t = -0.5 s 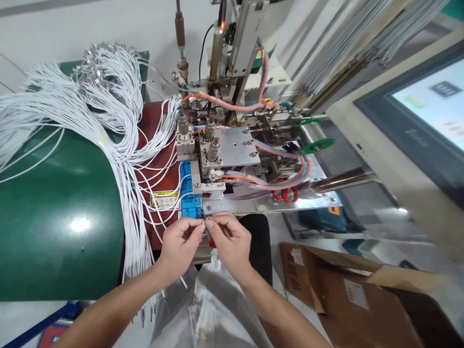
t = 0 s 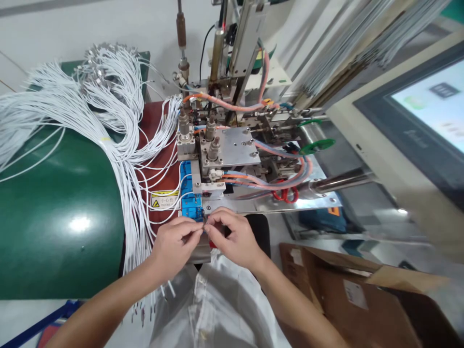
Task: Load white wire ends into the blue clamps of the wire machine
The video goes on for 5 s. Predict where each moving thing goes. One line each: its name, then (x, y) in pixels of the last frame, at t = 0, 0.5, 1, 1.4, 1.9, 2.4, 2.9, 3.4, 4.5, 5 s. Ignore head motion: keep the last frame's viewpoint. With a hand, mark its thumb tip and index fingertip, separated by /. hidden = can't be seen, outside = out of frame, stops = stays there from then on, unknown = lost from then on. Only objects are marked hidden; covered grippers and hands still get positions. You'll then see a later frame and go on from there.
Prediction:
white cable: (202, 225) (199, 220) (196, 217) (194, 213) (195, 213) (185, 195) stops
white cable: hidden hidden hidden hidden hidden hidden (171, 270) (213, 222) (207, 220) (205, 220)
left hand: (197, 230)/(205, 232) (199, 224)/(199, 219) (190, 222)/(196, 216) (185, 215)/(189, 218) (182, 219)/(187, 220) (172, 259)/(174, 254) (170, 260)/(165, 265) (200, 227)/(208, 217) (202, 224)/(207, 221) (203, 224)/(207, 223)
right hand: (209, 225)/(208, 231) (205, 220)/(204, 224) (210, 214)/(209, 220) (208, 212)/(207, 218) (207, 205)/(209, 219) (231, 199)/(224, 213) (232, 205)/(227, 221) (228, 221)/(226, 223) (216, 217)/(212, 220) (213, 218)/(212, 225)

